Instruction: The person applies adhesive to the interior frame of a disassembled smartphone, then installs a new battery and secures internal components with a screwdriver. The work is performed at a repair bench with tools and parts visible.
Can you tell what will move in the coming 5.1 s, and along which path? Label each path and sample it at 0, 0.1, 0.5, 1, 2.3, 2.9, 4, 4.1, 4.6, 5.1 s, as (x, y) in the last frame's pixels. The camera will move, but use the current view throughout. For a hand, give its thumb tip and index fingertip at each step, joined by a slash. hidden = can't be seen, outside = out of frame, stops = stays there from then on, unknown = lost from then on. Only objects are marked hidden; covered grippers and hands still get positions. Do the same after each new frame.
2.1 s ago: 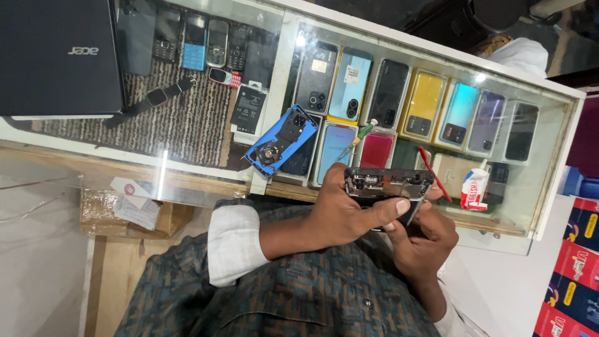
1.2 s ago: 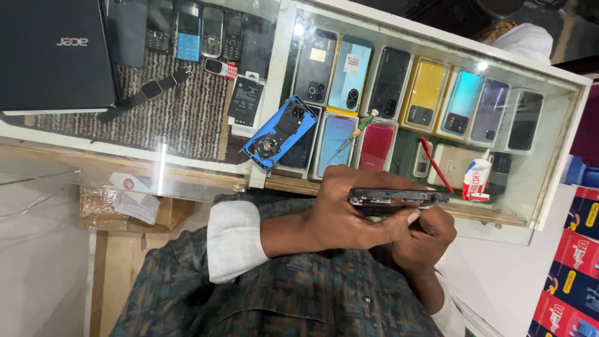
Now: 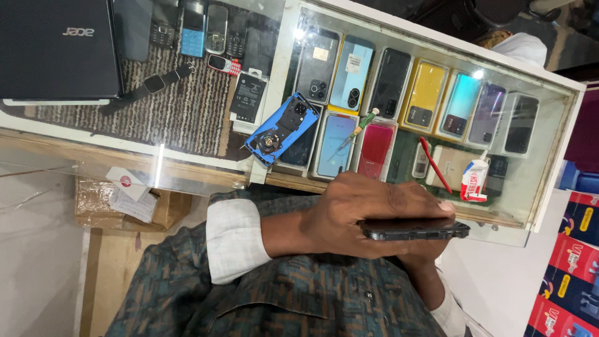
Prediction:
opened smartphone with exposed battery: (414, 229) (413, 228) (412, 224) (406, 204) (416, 228) (410, 207) (408, 216) (405, 210) (389, 187) (349, 182)
left hand: (423, 240)/(445, 207) (422, 240)/(444, 207) (421, 239)/(441, 204) (413, 221)/(434, 193) (424, 246)/(445, 209) (417, 223)/(429, 198) (413, 231)/(427, 206) (409, 225)/(421, 200) (403, 193)/(418, 176) (353, 161)/(367, 151)
right hand: (391, 215)/(402, 196) (390, 219)/(401, 196) (394, 214)/(405, 198) (405, 205)/(401, 208) (391, 216)/(409, 197) (405, 207)/(406, 204) (404, 211)/(404, 209) (406, 208)/(404, 210) (388, 210)/(397, 202) (374, 205)/(374, 194)

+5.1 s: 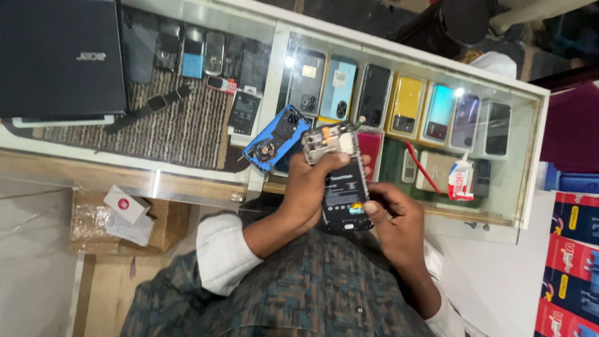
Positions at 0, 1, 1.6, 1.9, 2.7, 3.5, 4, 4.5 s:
opened smartphone with exposed battery: (341, 178) (391, 217) (389, 207) (386, 207) (361, 192) (352, 196) (285, 207) (240, 220)
left hand: (343, 158)/(355, 149) (393, 194)/(398, 182) (404, 191)/(403, 176) (392, 193)/(400, 181) (369, 196)/(370, 190) (360, 204)/(361, 196) (290, 207)/(293, 201) (242, 217)/(247, 210)

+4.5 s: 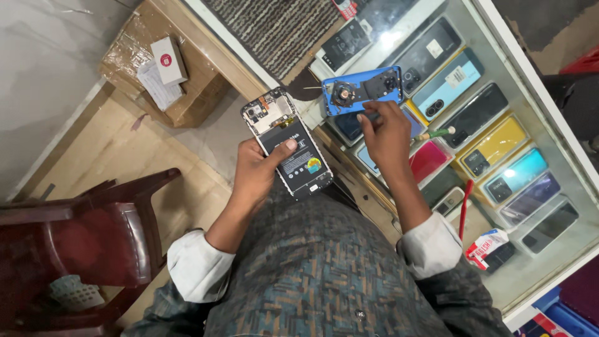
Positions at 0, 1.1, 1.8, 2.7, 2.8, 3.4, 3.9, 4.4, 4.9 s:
opened smartphone with exposed battery: (286, 144) (290, 123) (365, 149) (404, 175) (402, 175) (404, 179) (406, 177) (407, 182) (407, 185)
small orange flex cable: hidden (362, 124) (439, 170) (413, 165) (412, 164) (409, 163) (413, 165) (413, 176) (414, 180)
left hand: (292, 142)/(297, 139) (296, 123)/(303, 120) (370, 152)/(377, 137) (390, 156)/(413, 157) (390, 152)/(409, 158) (400, 156)/(396, 169) (408, 153)/(400, 168) (406, 169)/(401, 177) (408, 173)/(406, 180)
right hand: (355, 110)/(361, 97) (366, 114)/(376, 105) (460, 171)/(466, 163) (428, 176)/(444, 167) (425, 175)/(441, 168) (423, 171)/(436, 166) (423, 170)/(439, 168) (424, 179)/(440, 180) (424, 184)/(438, 185)

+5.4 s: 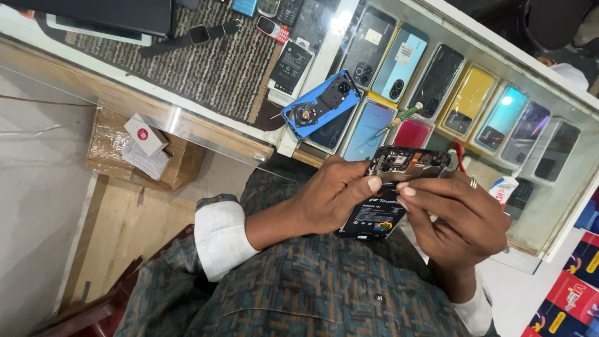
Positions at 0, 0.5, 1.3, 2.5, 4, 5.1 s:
opened smartphone with exposed battery: (389, 193) (386, 189) (295, 165) (299, 192) (418, 211) (449, 220)
black plastic motherboard cover: (337, 93) (337, 93) (337, 93) (339, 92) (471, 210) (525, 224)
left hand: (378, 180)/(382, 185) (385, 173)/(392, 176) (276, 155)/(290, 146) (281, 178)/(296, 167) (417, 199)/(419, 199) (443, 206)/(433, 214)
right hand: (398, 188)/(411, 185) (393, 187)/(404, 188) (355, 113)/(364, 99) (322, 94)/(344, 62) (454, 191)/(460, 173) (486, 198)/(509, 182)

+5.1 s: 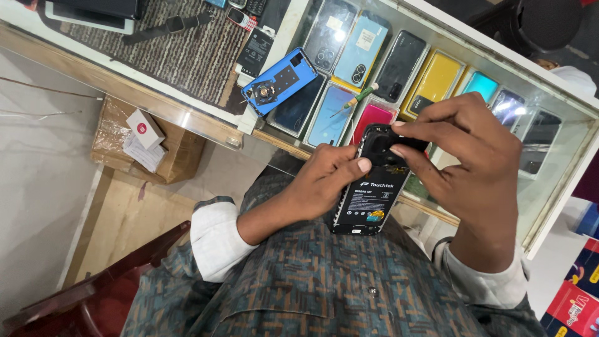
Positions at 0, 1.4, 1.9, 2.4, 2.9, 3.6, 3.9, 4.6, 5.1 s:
black plastic motherboard cover: (391, 147) (388, 158) (382, 148) (378, 145) (378, 147) (383, 155) (383, 155) (385, 159) (392, 160)
left hand: (365, 164)/(362, 178) (372, 165)/(362, 180) (371, 149)/(378, 156) (367, 144)/(377, 151) (370, 147)/(368, 162) (380, 156)/(375, 168) (379, 156)/(371, 168) (383, 159)/(383, 162) (391, 159)/(392, 162)
right hand: (391, 146)/(400, 122) (406, 154)/(411, 153) (426, 151)/(414, 140) (410, 152)/(408, 139) (397, 162)/(401, 150) (412, 151)/(412, 146) (421, 157)/(414, 145) (414, 170)/(412, 161) (415, 168)/(421, 159)

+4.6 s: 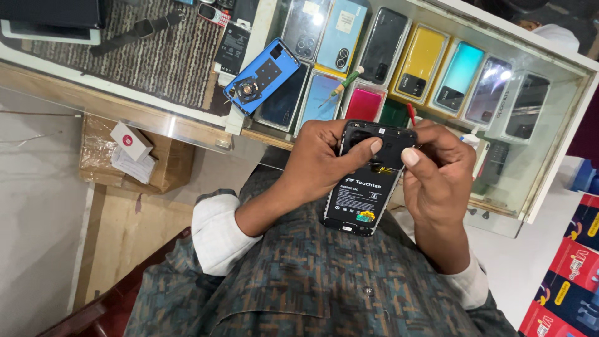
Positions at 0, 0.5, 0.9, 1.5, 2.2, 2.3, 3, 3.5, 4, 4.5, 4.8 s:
opened smartphone with exposed battery: (367, 178) (374, 178) (375, 176) (365, 175) (228, 182) (214, 187) (198, 180) (214, 160) (237, 145) (256, 130) (272, 118)
small orange flex cable: hidden hidden hidden hidden (208, 179) (192, 183) (178, 177) (195, 151) (217, 133) (240, 116) (258, 105)
black plastic motherboard cover: (379, 144) (386, 144) (390, 142) (375, 138) (203, 153) (184, 160) (172, 152) (194, 127) (222, 107) (250, 90) (270, 78)
small round magnet with screws: (247, 90) (247, 90) (247, 90) (247, 90) (247, 90) (247, 90) (246, 90) (308, 130) (313, 132) (314, 135) hidden
left hand: (377, 145)/(377, 148) (385, 144)/(387, 147) (394, 142)/(392, 143) (384, 133)/(405, 118) (195, 143)/(219, 125) (176, 151)/(200, 132) (161, 143)/(187, 124) (184, 116)/(215, 102) (216, 93)/(245, 84) (246, 75)/(277, 70) (271, 62)/(300, 61)
right hand: (409, 152)/(407, 143) (410, 150)/(415, 140) (415, 149)/(420, 143) (398, 140)/(402, 135) (265, 90)/(262, 74) (247, 91)/(244, 73) (231, 89)/(229, 74) (298, 127)/(304, 116) (307, 126)/(310, 116) (311, 122)/(316, 120) (314, 121)/(321, 114)

